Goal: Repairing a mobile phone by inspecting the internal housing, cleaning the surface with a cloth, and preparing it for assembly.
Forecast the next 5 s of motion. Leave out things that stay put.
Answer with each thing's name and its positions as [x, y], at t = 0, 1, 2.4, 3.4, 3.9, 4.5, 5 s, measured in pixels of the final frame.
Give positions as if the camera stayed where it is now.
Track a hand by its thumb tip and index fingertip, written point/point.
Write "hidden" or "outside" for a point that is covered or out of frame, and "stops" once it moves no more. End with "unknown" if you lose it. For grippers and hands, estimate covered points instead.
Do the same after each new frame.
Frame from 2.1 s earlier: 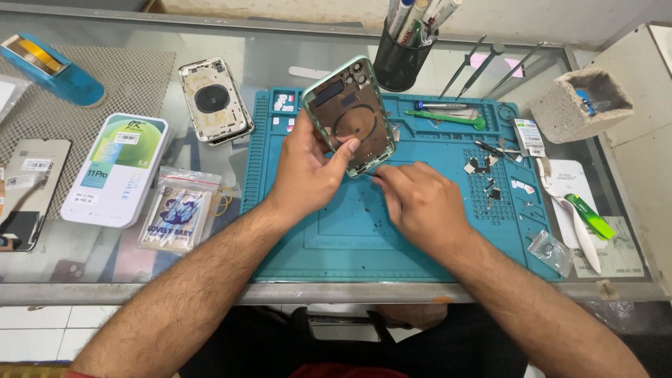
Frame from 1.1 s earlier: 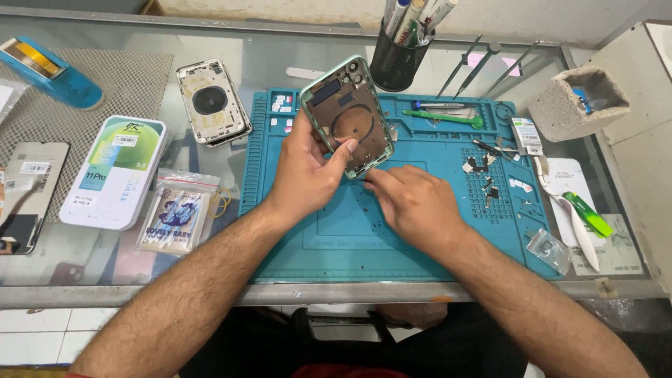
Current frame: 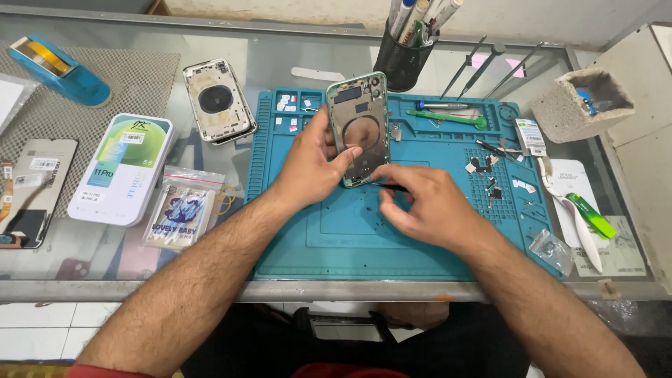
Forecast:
thin black pry tool: [393, 187] [398, 195] [411, 187] [411, 180] [411, 175] [418, 177] [420, 186]
right hand: [383, 191]/[370, 176] [373, 189]/[368, 184] [381, 193]/[366, 196] [374, 191]/[356, 184] [388, 168]/[381, 164] [391, 170]/[385, 164] [392, 171]/[379, 168]

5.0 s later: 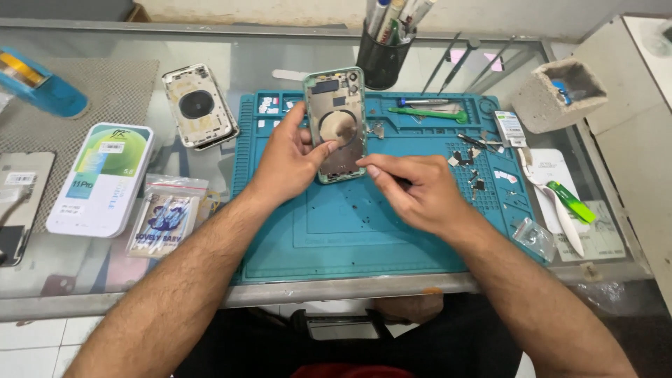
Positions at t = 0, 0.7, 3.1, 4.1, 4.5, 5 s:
mint green phone housing: [336, 124] [320, 117] [447, 267] [409, 284] [389, 263] [377, 262]
thin black pry tool: [399, 180] [413, 177] [362, 212] stops
yellow and grey cloth: hidden hidden hidden [410, 324] [458, 258] [421, 250]
left hand: [339, 142]/[329, 99] [320, 140]/[312, 104] [422, 255]/[444, 207] [402, 286]/[384, 229] [384, 254]/[422, 241] [362, 244]/[404, 250]
right hand: [374, 167]/[362, 164] [366, 187]/[356, 184] unknown

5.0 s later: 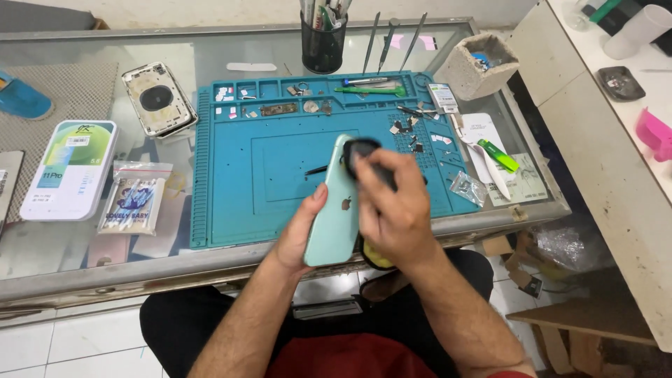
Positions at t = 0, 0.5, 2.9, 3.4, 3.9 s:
mint green phone housing: [334, 205] [318, 192] [219, 201] [261, 204] [253, 211]
yellow and grey cloth: [373, 194] [381, 218] [242, 135] stops
left hand: [318, 188]/[357, 194] [290, 159]/[347, 159] [196, 184]/[226, 181] [224, 191]/[273, 169] [211, 196]/[268, 181]
right hand: [359, 187]/[346, 171] [389, 225]/[369, 208] [517, 299]/[517, 292] [530, 254]/[537, 249] [467, 221]/[467, 244]

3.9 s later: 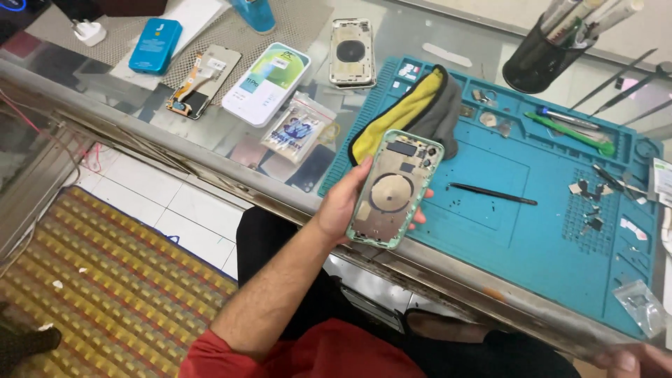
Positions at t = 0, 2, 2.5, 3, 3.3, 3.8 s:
mint green phone housing: [395, 189] [382, 229] [389, 166] [355, 162] [400, 171] [458, 193]
bubble wrap pouch: hidden hidden hidden hidden [488, 91] [530, 189]
left hand: [369, 156]/[422, 169] [388, 169]/[391, 181] [376, 131]/[412, 149] [327, 137]/[385, 131] [369, 152]/[440, 124] [449, 146]/[495, 156]

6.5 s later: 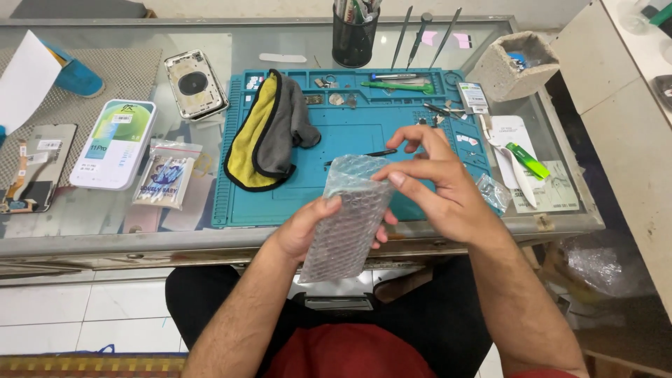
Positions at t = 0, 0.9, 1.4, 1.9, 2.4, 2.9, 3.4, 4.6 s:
mint green phone housing: [344, 231] [365, 240] [372, 241] [368, 239] [298, 241] [209, 252] [200, 256] [200, 249]
bubble wrap pouch: [346, 218] [365, 235] [372, 235] [368, 234] [297, 235] [208, 249] [200, 253] [200, 246]
white paper sheet: [25, 80] [25, 80] [25, 80] [25, 80] [25, 80] [25, 80] outside outside
left hand: [337, 198]/[386, 198] [349, 192]/[356, 181] [358, 208]/[373, 185] [365, 202]/[368, 189] [273, 191]/[286, 185] [177, 212]/[194, 201] [174, 219]/[196, 209] [172, 209]/[192, 200]
right hand: [389, 175]/[375, 175] [393, 205]/[384, 197] [401, 206]/[396, 196] [389, 210]/[390, 190] [319, 182]/[314, 163] [80, 69]/[93, 53] [6, 59]/outside [82, 68]/[85, 69]

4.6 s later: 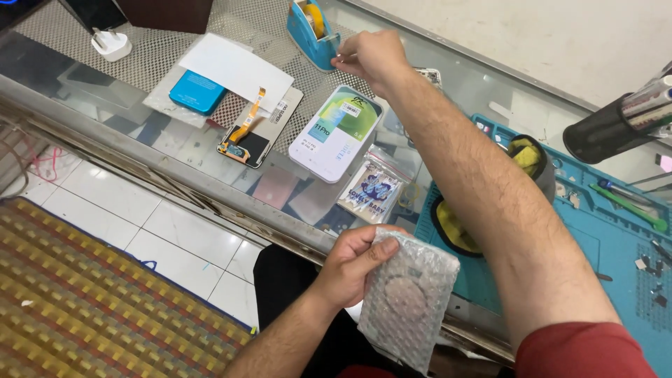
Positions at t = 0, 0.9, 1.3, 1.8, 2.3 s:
mint green phone housing: [407, 300] [465, 297] [563, 338] [600, 343] [604, 342]
bubble wrap pouch: [407, 297] [464, 289] [567, 323] [606, 330] [609, 327]
left hand: [393, 243]/[409, 240] [448, 258]/[451, 230] [560, 309]/[560, 278] [607, 323]/[612, 294] [627, 325]/[626, 302]
right hand: [342, 51]/[340, 51] [580, 205]/[570, 211] [598, 323]/[584, 315] [610, 312]/[599, 312] [604, 324]/[599, 323]

